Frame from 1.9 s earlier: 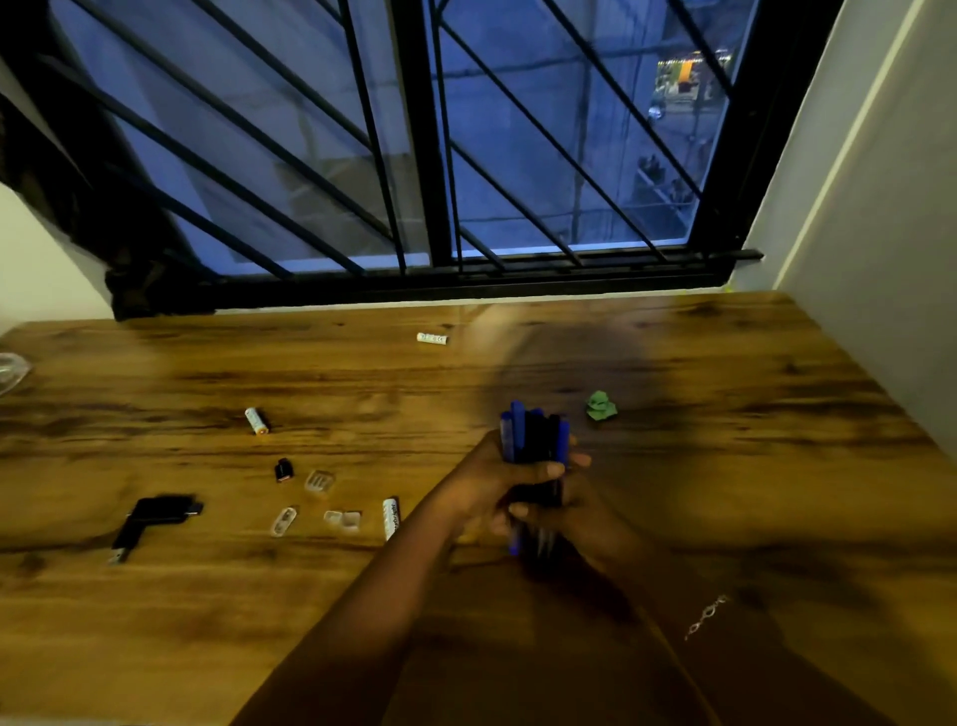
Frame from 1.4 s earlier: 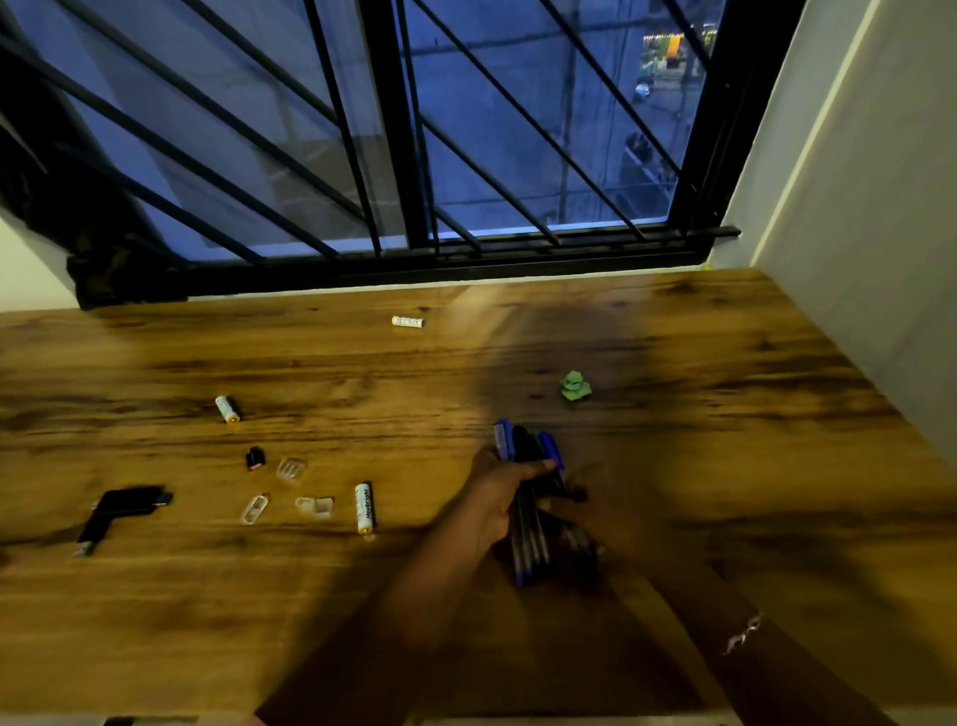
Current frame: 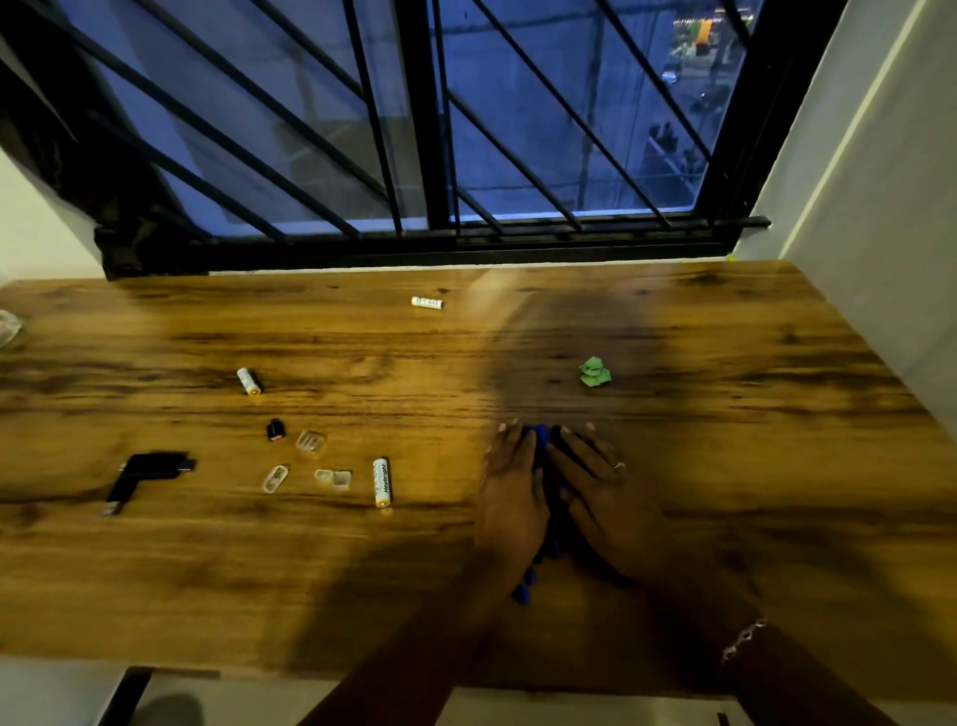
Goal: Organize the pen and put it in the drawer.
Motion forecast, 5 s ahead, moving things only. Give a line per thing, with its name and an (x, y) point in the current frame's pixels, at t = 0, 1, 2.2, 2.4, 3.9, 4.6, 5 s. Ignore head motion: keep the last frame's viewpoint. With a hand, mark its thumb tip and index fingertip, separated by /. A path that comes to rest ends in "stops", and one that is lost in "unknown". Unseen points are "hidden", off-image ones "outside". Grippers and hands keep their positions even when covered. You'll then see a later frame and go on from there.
larger bunch of blue and black pens: (556, 494) (578, 489) (592, 494) stops
smaller bunch of blue and black pens: (531, 516) (513, 511) (504, 476) stops
wooden drawer: hidden hidden (607, 690) (605, 672) outside outside (575, 711)
left hand: (531, 454)/(524, 414) (516, 452)/(518, 432) (420, 723)/(472, 723) (406, 707)/(463, 696) outside outside outside
right hand: (553, 482)/(553, 453) (564, 502)/(570, 470) outside (597, 724)/(606, 712) outside outside outside

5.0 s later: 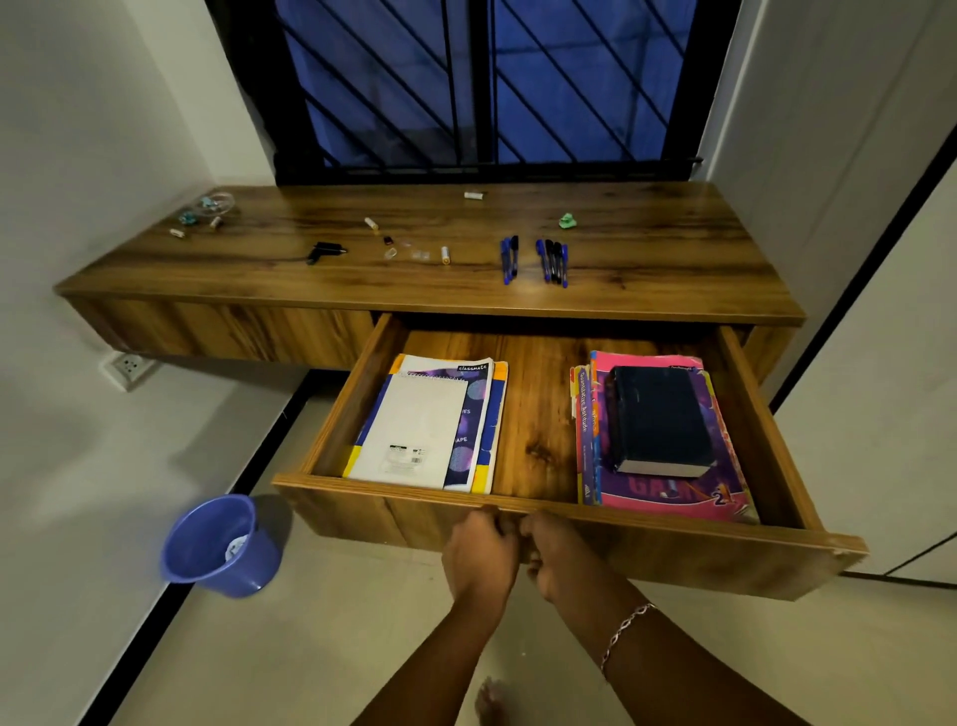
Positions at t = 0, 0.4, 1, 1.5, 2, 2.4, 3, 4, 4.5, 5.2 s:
larger bunch of blue and black pens: (553, 260) (553, 260) (553, 260) (553, 260) (553, 260) (552, 256) (558, 230) (549, 281) (532, 413) (522, 502)
left hand: (502, 505)/(503, 515) (506, 439)/(487, 403) (510, 352)/(494, 309) (505, 302)/(493, 268) (515, 276)/(502, 248) (521, 270)/(510, 246) (556, 206)/(543, 179) (557, 247)/(568, 232) (543, 363)/(547, 353) (521, 427)/(531, 425)
right hand: (517, 513)/(515, 513) (524, 456)/(535, 441) (552, 358)/(560, 346) (561, 307)/(576, 301) (542, 260)/(572, 255) (558, 260)/(570, 256) (547, 248)/(540, 236) (532, 279)/(524, 274) (512, 403)/(503, 394) (533, 446)/(533, 446)

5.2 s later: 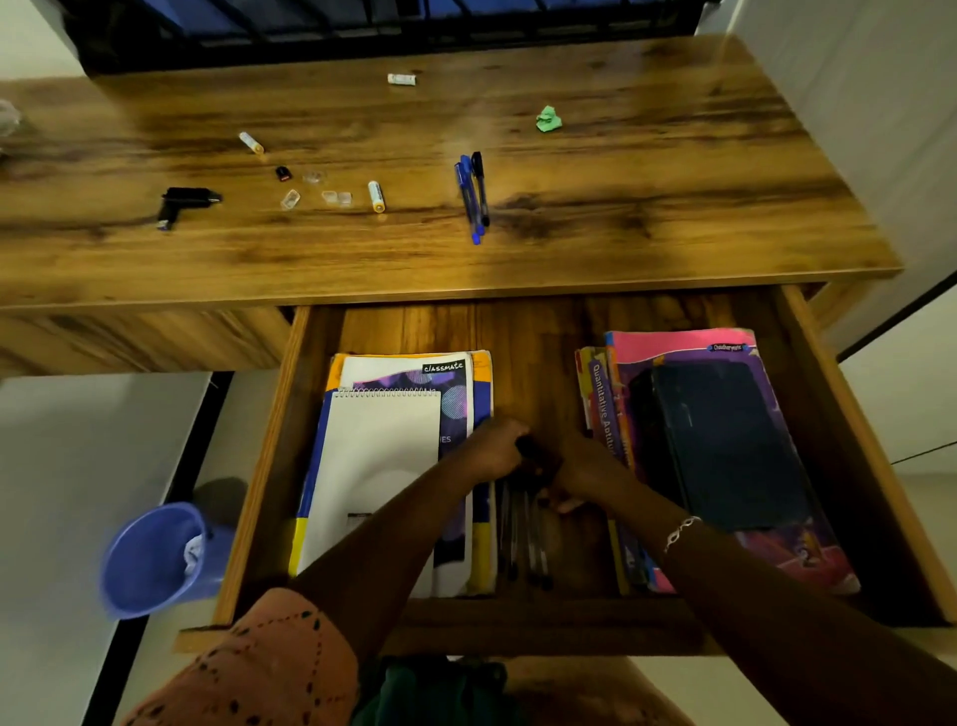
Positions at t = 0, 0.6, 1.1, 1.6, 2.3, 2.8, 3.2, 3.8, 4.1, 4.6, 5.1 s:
smaller bunch of blue and black pens: (473, 196) (473, 196) (473, 196) (473, 196) (473, 196) (479, 202) (482, 219) (515, 149) (528, 178) (522, 180) (537, 306)
left hand: (523, 456)/(533, 444) (511, 458)/(525, 438) (510, 458)/(527, 441) (499, 364)/(503, 330) (462, 215)/(454, 203) (459, 198)/(472, 188) (485, 204)/(480, 205) (518, 176)/(505, 148) (528, 183)/(517, 155) (524, 186)/(519, 170) (551, 272)/(550, 253)
right hand: (544, 487)/(541, 477) (538, 490)/(539, 490) (536, 474)/(537, 490) (555, 382)/(547, 358) (528, 223)/(525, 206) (484, 197)/(489, 205) (491, 214)/(489, 222) (514, 190)/(506, 158) (521, 201)/(509, 179) (515, 212)/(503, 191) (525, 327)/(515, 319)

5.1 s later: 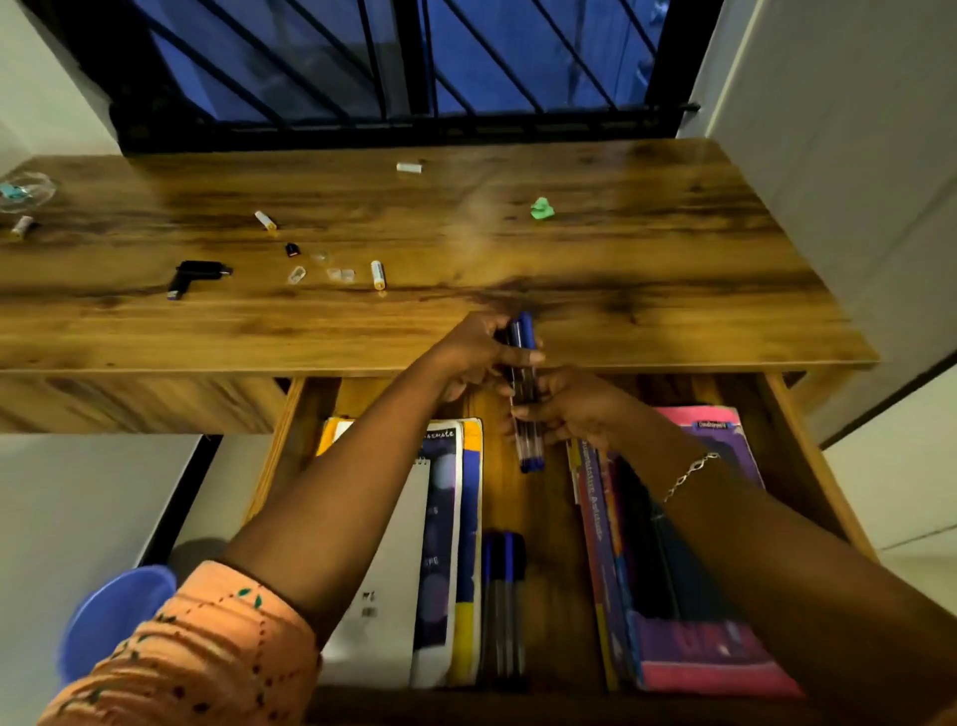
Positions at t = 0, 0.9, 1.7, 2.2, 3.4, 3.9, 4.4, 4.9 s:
smaller bunch of blue and black pens: (525, 392) (544, 590) (543, 614) (543, 614) (543, 614) hidden hidden hidden
wooden drawer: (535, 566) (535, 566) (535, 566) (535, 566) (540, 510) (533, 444) (538, 415) (537, 405)
left hand: (539, 359)/(539, 341) (548, 560)/(537, 531) (507, 525)/(522, 505) (514, 597)/(508, 559) (534, 556)/(500, 463) (528, 444)/(491, 354) (499, 386)/(503, 341) (492, 431)/(502, 370)
right hand: (514, 412)/(504, 403) (549, 519)/(552, 516) (560, 529)/(545, 505) (539, 603)/(532, 568) (508, 552)/(517, 455) (502, 436)/(534, 368) (510, 392)/(528, 349) (516, 370)/(533, 346)

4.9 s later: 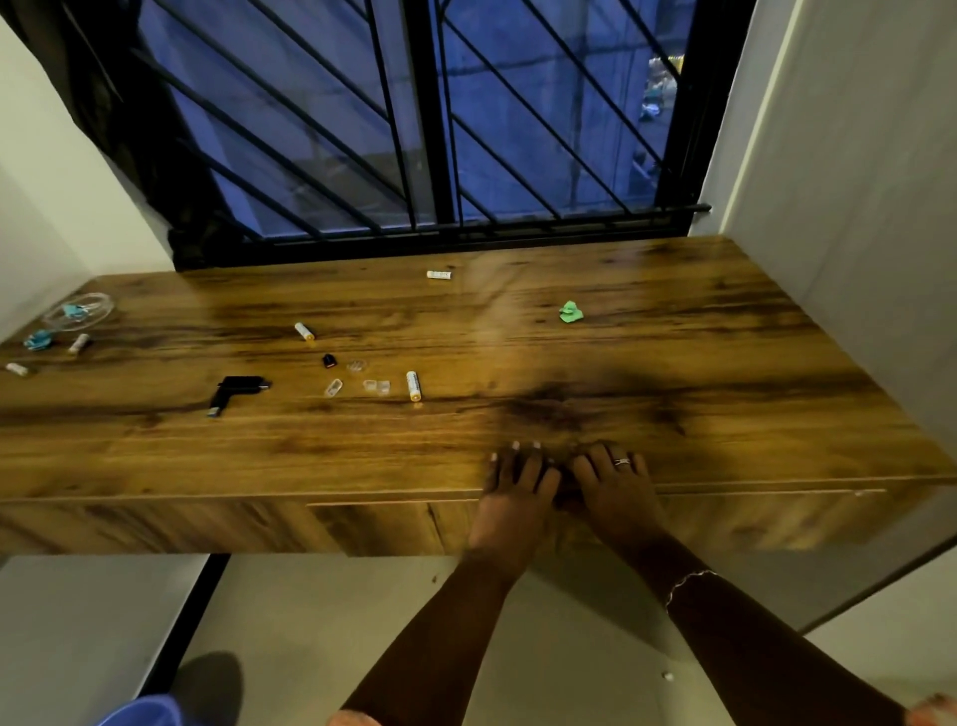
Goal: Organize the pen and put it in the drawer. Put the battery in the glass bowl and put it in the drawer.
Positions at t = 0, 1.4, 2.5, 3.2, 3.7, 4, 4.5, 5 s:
wooden drawer: (583, 521) (514, 507) hidden hidden hidden hidden hidden hidden
clear glass bowl: (78, 311) (78, 311) (78, 311) (74, 307) (90, 305) (79, 284) (114, 276) (185, 298)
left hand: (538, 556)/(546, 487) (408, 397)/(393, 357) (181, 319)/(179, 319) (73, 311)/(73, 300) (79, 305)/(83, 305) (56, 283)/(54, 274) (79, 264)/(83, 261) (140, 286)/(149, 268)
right hand: (561, 488)/(577, 460) (434, 376)/(445, 358) (231, 324)/(244, 311) (121, 312)/(118, 298) (149, 325)/(153, 307) (150, 326)/(158, 312) (137, 290)/(154, 284) (196, 287)/(188, 283)

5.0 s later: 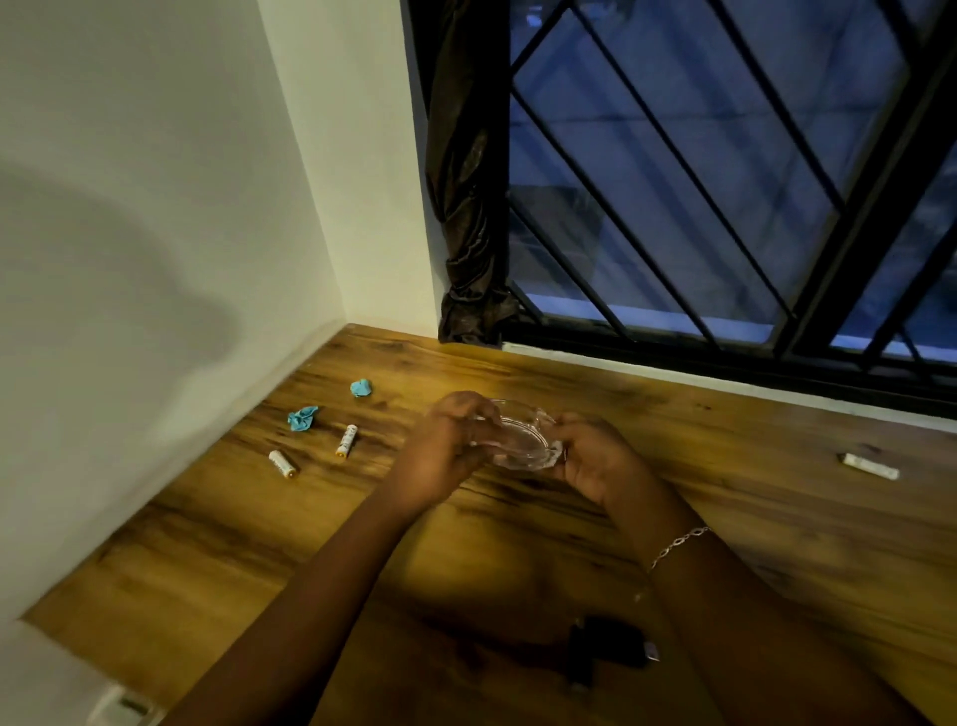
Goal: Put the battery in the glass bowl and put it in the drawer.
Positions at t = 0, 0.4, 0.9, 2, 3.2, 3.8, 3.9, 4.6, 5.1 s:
clear glass bowl: (517, 437) (588, 488) (621, 551) (741, 599) (752, 568) (695, 554) (669, 550) (396, 532) (306, 522)
white battery: (674, 530) (674, 530) hidden (701, 591) (719, 561) (667, 552) (642, 554) (407, 544) (325, 528)
white battery: hidden hidden hidden outside (756, 553) (695, 551) (668, 556) (386, 535) (294, 519)
white battery: (870, 467) (870, 467) (870, 467) (870, 467) hidden (714, 527) (655, 527) (378, 523) (287, 507)
left hand: (512, 448)/(515, 409) (522, 463)/(592, 463) (559, 518)/(608, 518) (683, 553)/(741, 563) (693, 516)/(748, 534) (622, 506)/(697, 521) (602, 506)/(678, 517) (323, 505)/(402, 510) (231, 504)/(314, 500)
right hand: (541, 429)/(530, 419) (620, 460)/(601, 447) (649, 528)/(641, 506) outside (852, 477)/(836, 441) (726, 533)/(698, 513) (686, 561)/(655, 544) (383, 438)/(372, 434) (338, 455)/(335, 433)

